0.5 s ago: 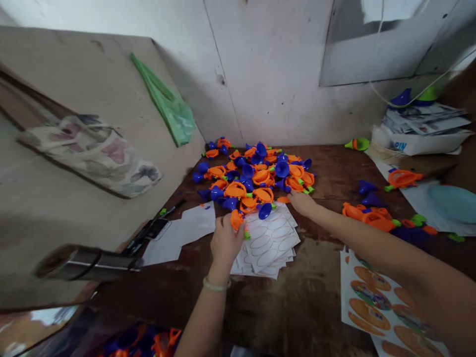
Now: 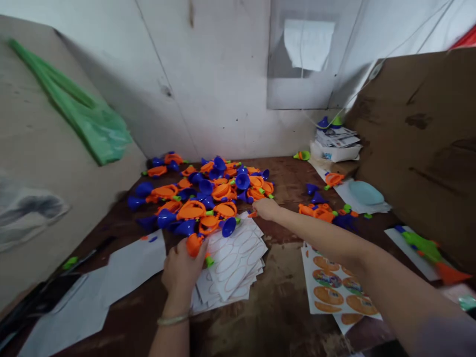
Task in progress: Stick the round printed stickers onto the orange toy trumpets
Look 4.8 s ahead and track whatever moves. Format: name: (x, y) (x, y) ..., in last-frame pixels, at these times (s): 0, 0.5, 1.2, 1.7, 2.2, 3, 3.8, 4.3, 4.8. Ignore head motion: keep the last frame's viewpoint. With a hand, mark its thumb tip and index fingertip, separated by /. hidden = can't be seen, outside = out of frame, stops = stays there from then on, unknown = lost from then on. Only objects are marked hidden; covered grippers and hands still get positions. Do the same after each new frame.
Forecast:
orange toy trumpet with blue bell: (196, 245) (170, 273) (199, 277) (222, 280) stops
small flat orange plastic piece: (253, 214) (332, 201) (336, 205) stops
stack of printed sticker sheets: (338, 288) (338, 288) (344, 274) (344, 273) (332, 299) (307, 289) (310, 290) (310, 286) (314, 291)
single printed sticker sheet: hidden hidden hidden hidden hidden hidden (327, 338) (330, 336) (453, 318)
left hand: (203, 241)/(186, 241) (181, 254)/(168, 265) unknown
right hand: (254, 215)/(255, 209) (326, 218)/(324, 216) (350, 291)/(325, 278) (354, 257)/(352, 261) (342, 299)/(350, 268) (320, 270)/(314, 260) (348, 289)/(345, 289) (347, 289)/(350, 296) outside

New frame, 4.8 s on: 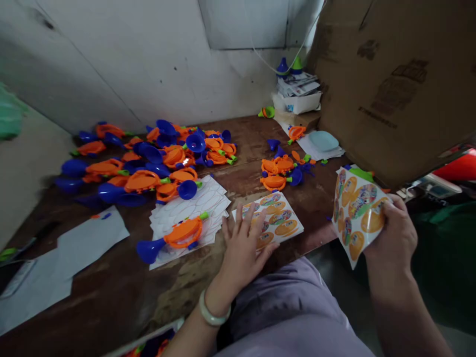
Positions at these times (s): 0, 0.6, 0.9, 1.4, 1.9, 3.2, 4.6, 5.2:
orange toy trumpet with blue bell: (182, 234) (182, 234) (182, 234) (182, 234) (182, 234) (182, 234) (220, 217) (209, 229)
single printed sticker sheet: (358, 213) (238, 232) (228, 218) (226, 232) (220, 244) (218, 229) hidden hidden
orange oval sticker: hidden hidden hidden hidden hidden (222, 194) (229, 169) (217, 212)
left hand: (270, 240)/(267, 212) (224, 237)/(224, 219) (213, 254)/(203, 227) (211, 258)/(218, 255) (211, 256)/(215, 248) unknown
right hand: (375, 203)/(378, 202) (255, 232)/(259, 202) (247, 232)/(244, 213) (231, 245)/(227, 233) (228, 236)/(218, 245) (234, 214)/(220, 192) (229, 195)/(250, 163) (218, 209)/(242, 165)

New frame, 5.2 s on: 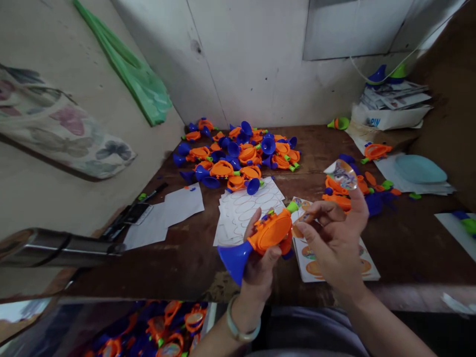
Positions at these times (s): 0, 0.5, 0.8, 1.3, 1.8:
orange oval sticker: (301, 226) (296, 228) (298, 231) (297, 233) (289, 237)
multicolored oval sticker: (341, 175) (318, 188) (318, 190) (319, 192) (328, 192)
left hand: (276, 249)/(260, 215) (291, 254)/(272, 216) (292, 245)/(273, 217) (290, 243)/(274, 217) (282, 242)/(271, 216)
right hand: (300, 222)/(343, 185) (284, 236)/(321, 199) (288, 234)/(322, 202) (290, 232)/(322, 202) (293, 229)/(330, 204)

